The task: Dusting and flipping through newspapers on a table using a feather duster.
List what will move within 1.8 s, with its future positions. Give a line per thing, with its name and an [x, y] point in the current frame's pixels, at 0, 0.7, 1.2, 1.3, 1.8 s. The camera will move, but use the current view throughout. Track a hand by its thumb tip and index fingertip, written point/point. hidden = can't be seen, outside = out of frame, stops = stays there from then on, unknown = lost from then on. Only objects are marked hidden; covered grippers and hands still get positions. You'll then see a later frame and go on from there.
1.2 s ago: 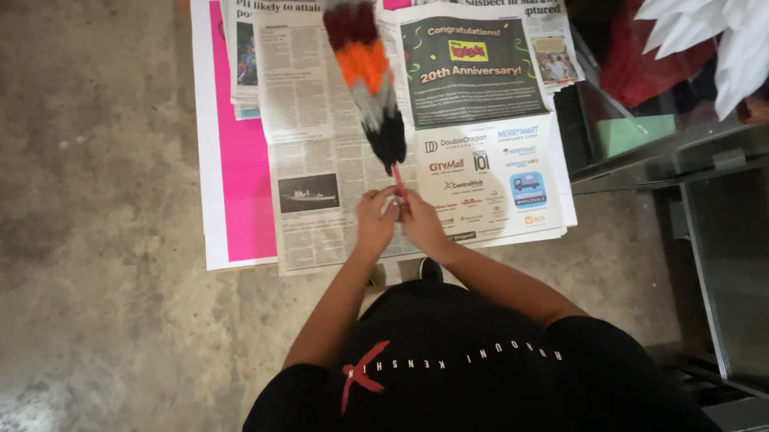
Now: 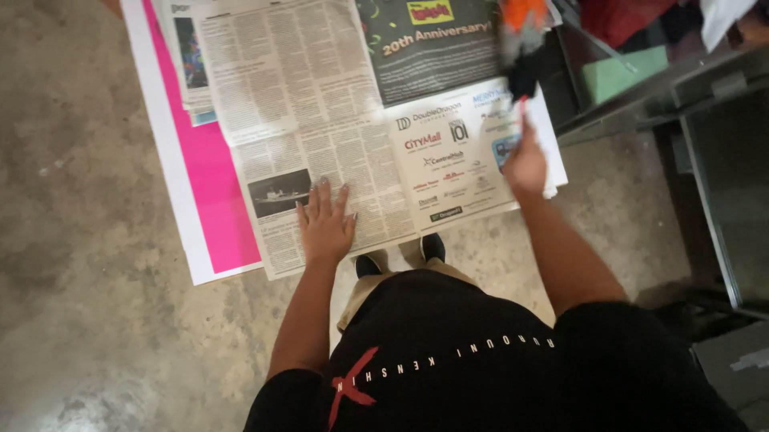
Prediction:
multicolored feather duster: [524, 30] [470, 141] [526, 127] [460, 120] [229, 150]
left hand: [353, 216]/[344, 187] [352, 215]/[344, 187] [365, 214]/[354, 189] [397, 218]/[389, 199] [271, 239]/[263, 232]
right hand: [514, 153]/[521, 125] [511, 250]/[511, 227] [532, 240]/[534, 214] [498, 238]/[491, 208] [499, 174]/[511, 158]

